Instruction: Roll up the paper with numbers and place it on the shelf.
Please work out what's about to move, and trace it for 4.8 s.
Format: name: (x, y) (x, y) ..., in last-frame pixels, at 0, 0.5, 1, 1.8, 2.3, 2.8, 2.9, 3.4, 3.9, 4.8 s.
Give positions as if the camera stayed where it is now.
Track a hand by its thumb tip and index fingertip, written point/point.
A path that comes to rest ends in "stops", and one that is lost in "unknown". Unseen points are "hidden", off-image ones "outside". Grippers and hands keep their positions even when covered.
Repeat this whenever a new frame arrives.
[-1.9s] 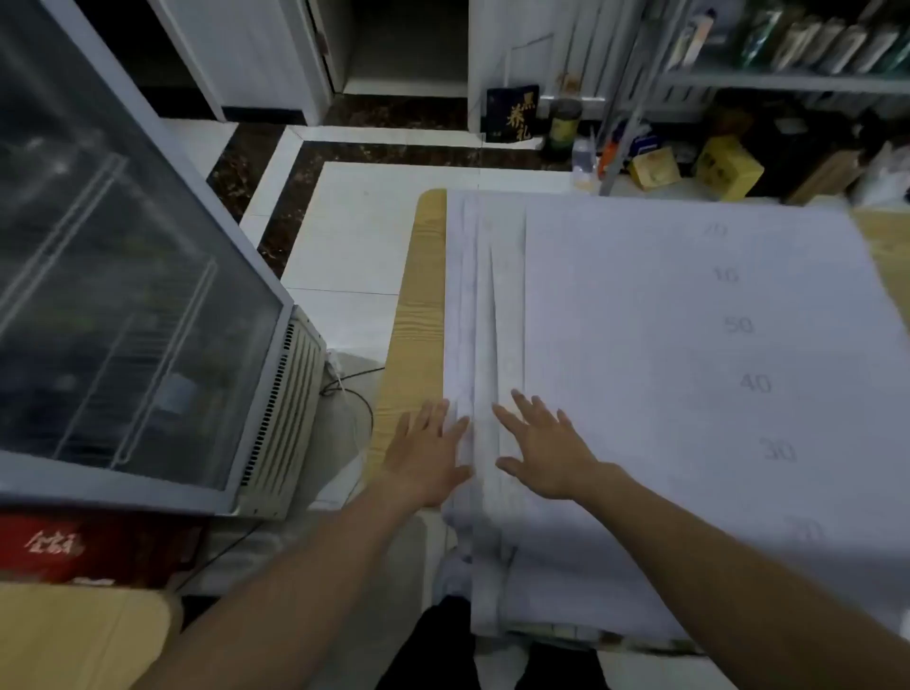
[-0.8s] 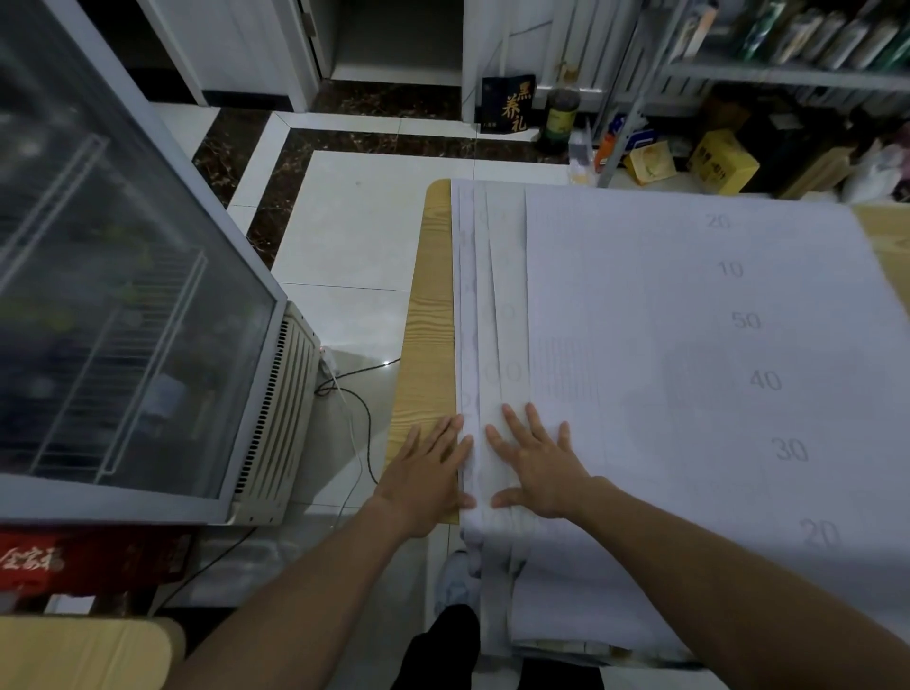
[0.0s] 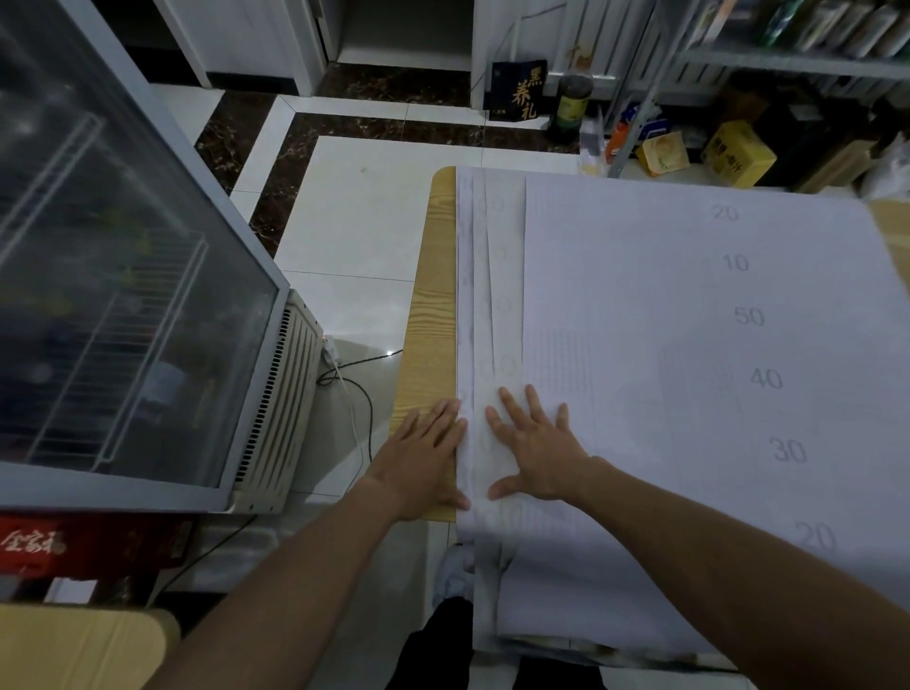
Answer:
numbered paper with tile-patterned front: (711, 384) (702, 379) (701, 383) (702, 387) (693, 388) (686, 386) (684, 385) (682, 393) (673, 381) (660, 382)
stack of white paper sheets with blue-patterned edge: (491, 367) (484, 366) (483, 368) (481, 369) (476, 369) (472, 369) (470, 368) (468, 357) (463, 352) hidden
right hand: (486, 491)/(488, 404) (477, 491)/(478, 405) (469, 492)/(474, 406) (486, 492)/(486, 392) (477, 500)/(481, 405) (469, 501)/(471, 406) (465, 500)/(469, 407) (456, 496)/(466, 406) (490, 492)/(510, 379) (483, 492)/(492, 386)

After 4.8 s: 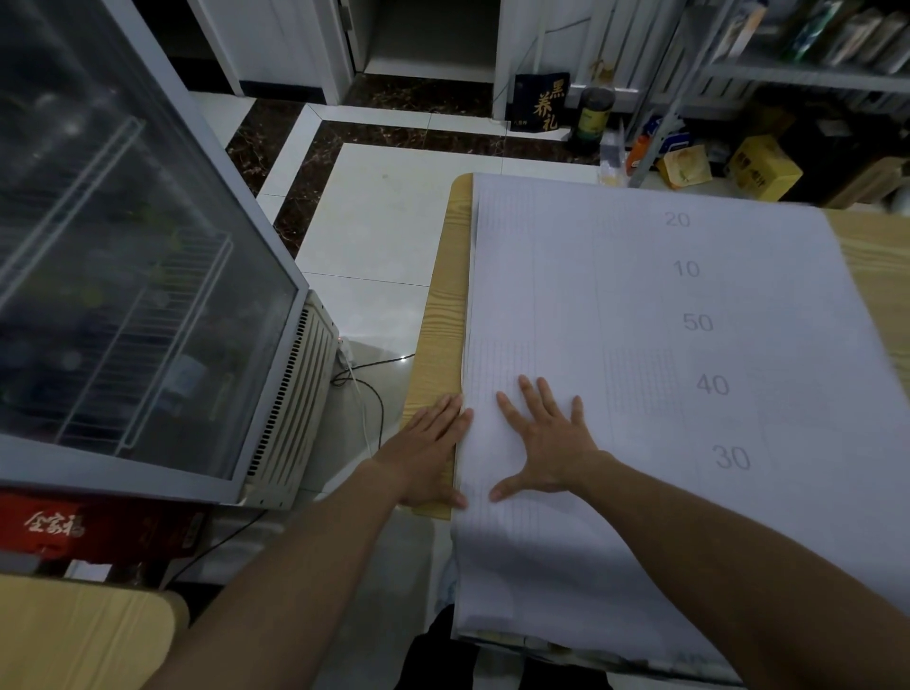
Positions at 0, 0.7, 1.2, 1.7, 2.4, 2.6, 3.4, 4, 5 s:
numbered paper with tile-patterned front: (671, 391) (677, 388) (696, 394) (698, 405) (714, 401) (713, 402) (724, 401) (732, 408) (790, 504)
left hand: (471, 498)/(469, 401) (472, 502)/(466, 400) (499, 474)/(472, 399) (525, 465)/(480, 398) (533, 454)/(492, 386) (534, 450)/(482, 386) (544, 438)/(503, 379) (552, 430)/(515, 372) (741, 642)/(720, 556)
right hand: (489, 494)/(502, 389) (486, 493)/(498, 389) (565, 454)/(577, 383) (777, 469)/(824, 414) (829, 471)/(904, 428) (825, 474)/(902, 435) (832, 473)/(909, 438) (840, 475)/outside (802, 673)/(819, 591)

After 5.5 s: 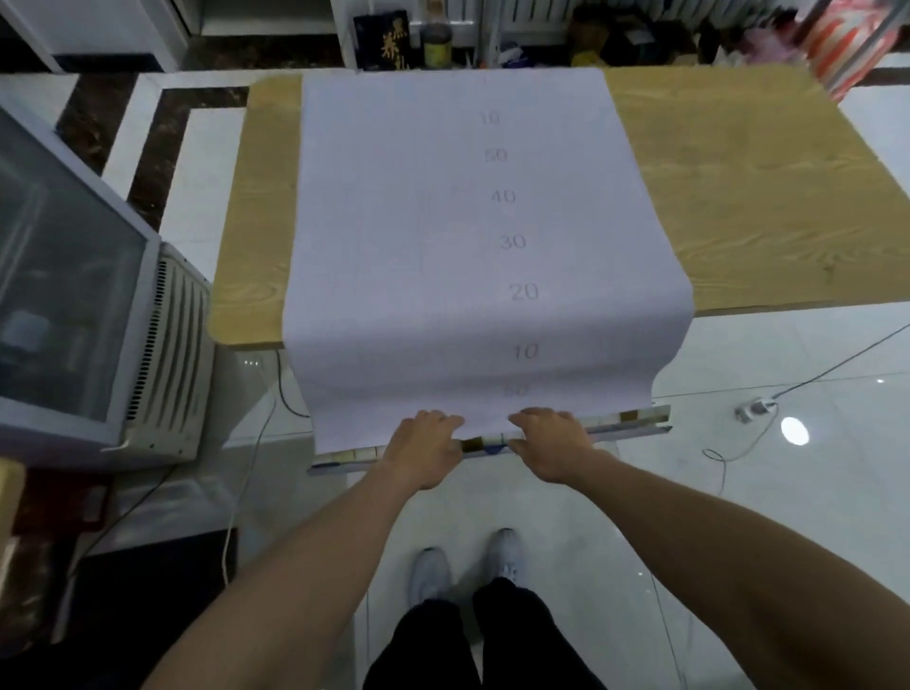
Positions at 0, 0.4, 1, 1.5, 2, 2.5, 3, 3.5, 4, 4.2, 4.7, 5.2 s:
numbered paper with tile-patterned front: (479, 249) (479, 257) (484, 257) (488, 242) (503, 248) (496, 241) (478, 233) (492, 226) stops
left hand: (460, 442)/(460, 412) (441, 441)/(455, 421) (461, 434)/(459, 405) (467, 422)/(455, 419) (475, 439)/(466, 406) (462, 420)/(445, 398) (449, 423)/(442, 388) (461, 410)/(448, 369) (453, 399)/(438, 364) (448, 379)/(431, 365) (446, 369)/(429, 358) (440, 359)/(425, 351)
right hand: (509, 436)/(512, 416) (512, 433)/(511, 422) (513, 402)/(514, 412) (509, 422)/(509, 402) (507, 419)/(514, 412) (499, 399)/(510, 398) (495, 399)/(506, 391) (511, 387)/(520, 373) (516, 373)/(526, 361) (515, 392)/(524, 365) (519, 379)/(528, 354) (525, 370)/(529, 341)

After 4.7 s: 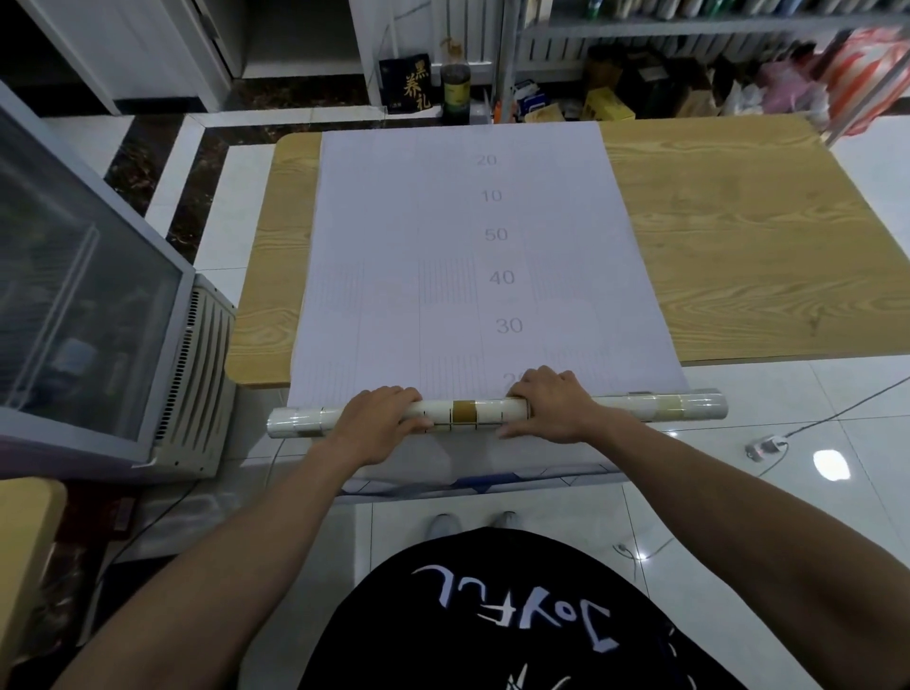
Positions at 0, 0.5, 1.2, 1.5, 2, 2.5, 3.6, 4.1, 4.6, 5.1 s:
numbered paper with tile-patterned front: (478, 285) (477, 282) (476, 269) (477, 266) (477, 260) (476, 254) (475, 269) (480, 267) stops
left hand: (430, 415)/(417, 402) (426, 405)/(415, 395) (431, 393)/(412, 367) (422, 384)/(409, 380) (423, 383)/(409, 374) (421, 385)/(407, 373) (410, 369)/(397, 360) (419, 367)/(401, 353) (427, 359)/(405, 350) (424, 362)/(407, 346)
right hand: (497, 426)/(510, 401) (504, 417)/(512, 388) (513, 392)/(524, 369) (513, 401)/(519, 367) (517, 392)/(525, 363) (524, 400)/(531, 355) (527, 383)/(540, 342) (531, 377)/(546, 341) (534, 383)/(553, 357) (534, 370)/(552, 344)

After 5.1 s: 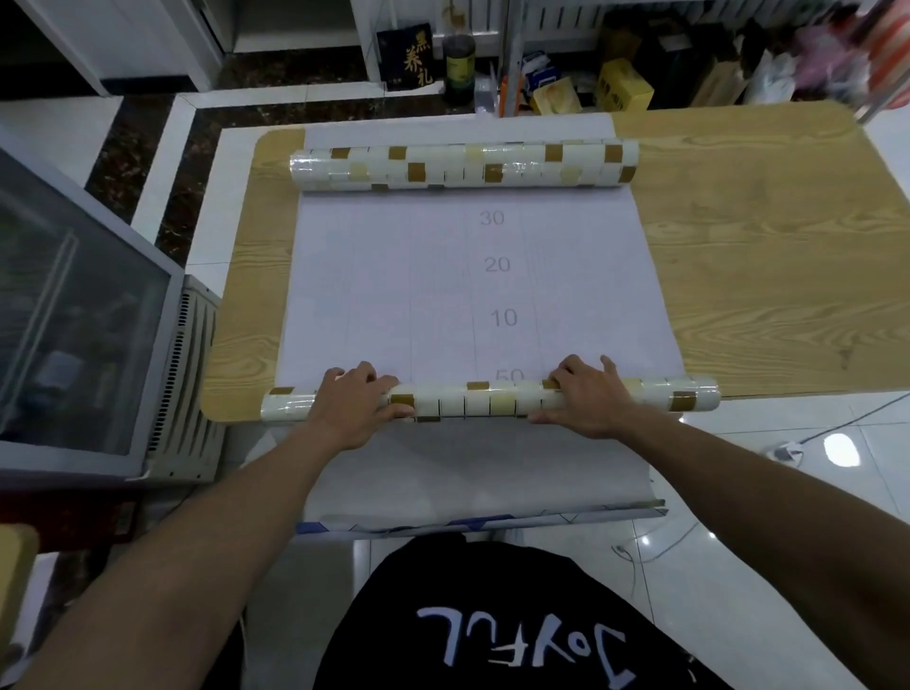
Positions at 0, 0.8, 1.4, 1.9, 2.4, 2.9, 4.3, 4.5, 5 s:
numbered paper with tile-patterned front: (476, 296) (464, 301) (463, 310) (458, 304) (464, 306) (468, 312) (473, 333) (473, 334) (479, 350)
left hand: (408, 405)/(393, 380) (404, 402)/(381, 374) (412, 408)/(386, 382) (402, 384)/(384, 374) (409, 395)/(388, 359) (413, 392)/(392, 352) (413, 386)/(393, 352) (412, 393)/(393, 358) (414, 391)/(393, 363)
right hand: (529, 412)/(551, 377) (521, 390)/(540, 371) (521, 386)/(537, 372) (513, 394)/(529, 359) (518, 379)/(531, 358) (524, 380)/(534, 357) (522, 388)/(532, 345) (525, 371)/(537, 353) (523, 382)/(542, 355)

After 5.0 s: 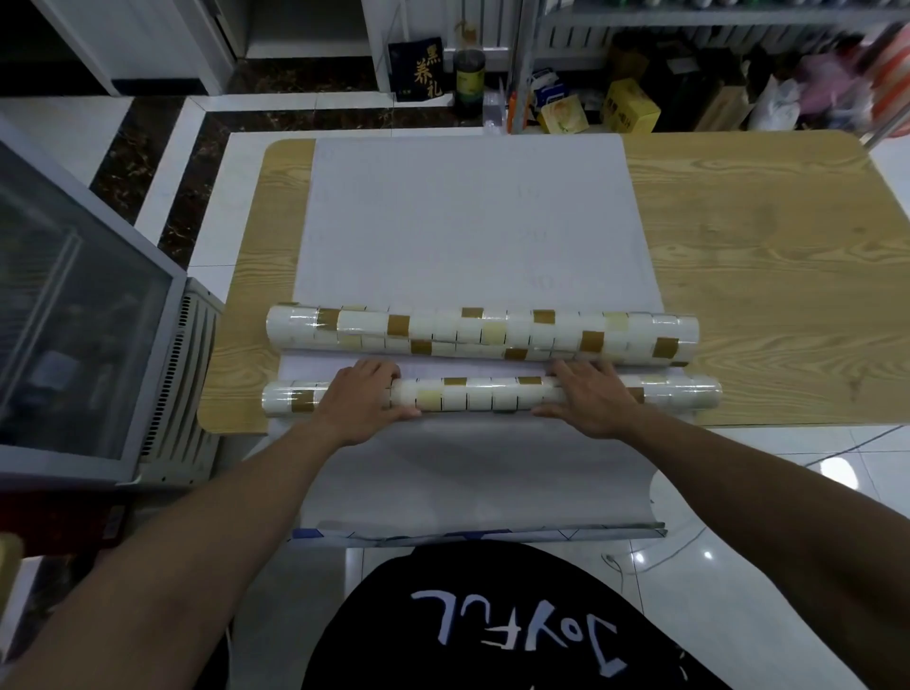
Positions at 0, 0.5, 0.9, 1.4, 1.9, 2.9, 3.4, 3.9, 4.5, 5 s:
numbered paper with tile-patterned front: (485, 370) (490, 377) (487, 385) (487, 388) stops
left hand: (417, 410)/(397, 380) (413, 410)/(397, 380) (407, 409)/(390, 391) (406, 416)/(390, 387) (406, 423)/(388, 386) (407, 413)/(388, 381) (402, 391)/(384, 376) (403, 397)/(394, 375) (404, 390)/(395, 368) (411, 390)/(404, 366)
right hand: (529, 405)/(549, 377) (538, 412)/(556, 379) (535, 415)/(553, 379) (533, 409)/(555, 384) (532, 411)/(550, 372) (536, 408)/(558, 381) (535, 398)/(552, 377) (541, 384)/(542, 375) (533, 392)/(543, 382) (503, 395)/(507, 367)

